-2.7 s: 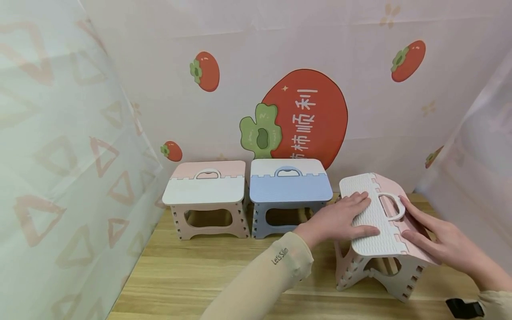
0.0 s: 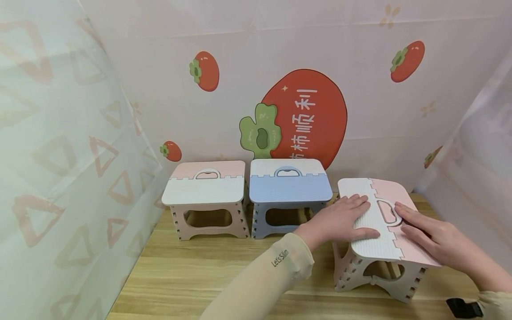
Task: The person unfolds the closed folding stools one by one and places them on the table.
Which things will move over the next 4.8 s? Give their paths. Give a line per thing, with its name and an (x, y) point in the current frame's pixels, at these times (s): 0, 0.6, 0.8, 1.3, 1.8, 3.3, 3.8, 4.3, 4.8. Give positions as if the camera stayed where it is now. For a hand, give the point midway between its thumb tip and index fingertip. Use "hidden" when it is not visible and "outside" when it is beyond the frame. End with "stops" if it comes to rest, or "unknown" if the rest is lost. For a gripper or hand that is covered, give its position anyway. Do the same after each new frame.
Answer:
pink and white folding stool: (382, 235) (382, 236) (381, 236) (380, 235) (381, 234) (390, 234) (394, 232) (393, 226) (391, 222)
right hand: (395, 219) (395, 219) (394, 219) (392, 223) (371, 244) (386, 256) (402, 256) (409, 246) (415, 238)

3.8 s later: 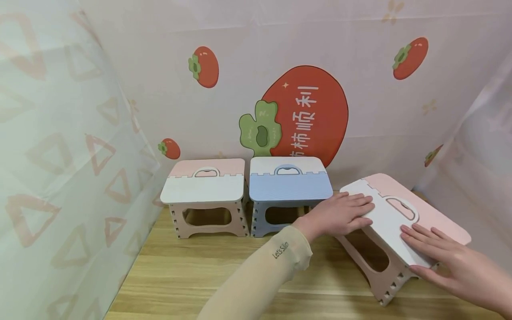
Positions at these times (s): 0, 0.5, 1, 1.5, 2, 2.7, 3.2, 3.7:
pink and white folding stool: (395, 231) (395, 226) (393, 221) (390, 216) (386, 210) (379, 203) (373, 199) (372, 198)
right hand: (403, 256) (410, 245) (417, 238) (414, 227) (414, 216) (409, 202) (405, 197) (403, 195)

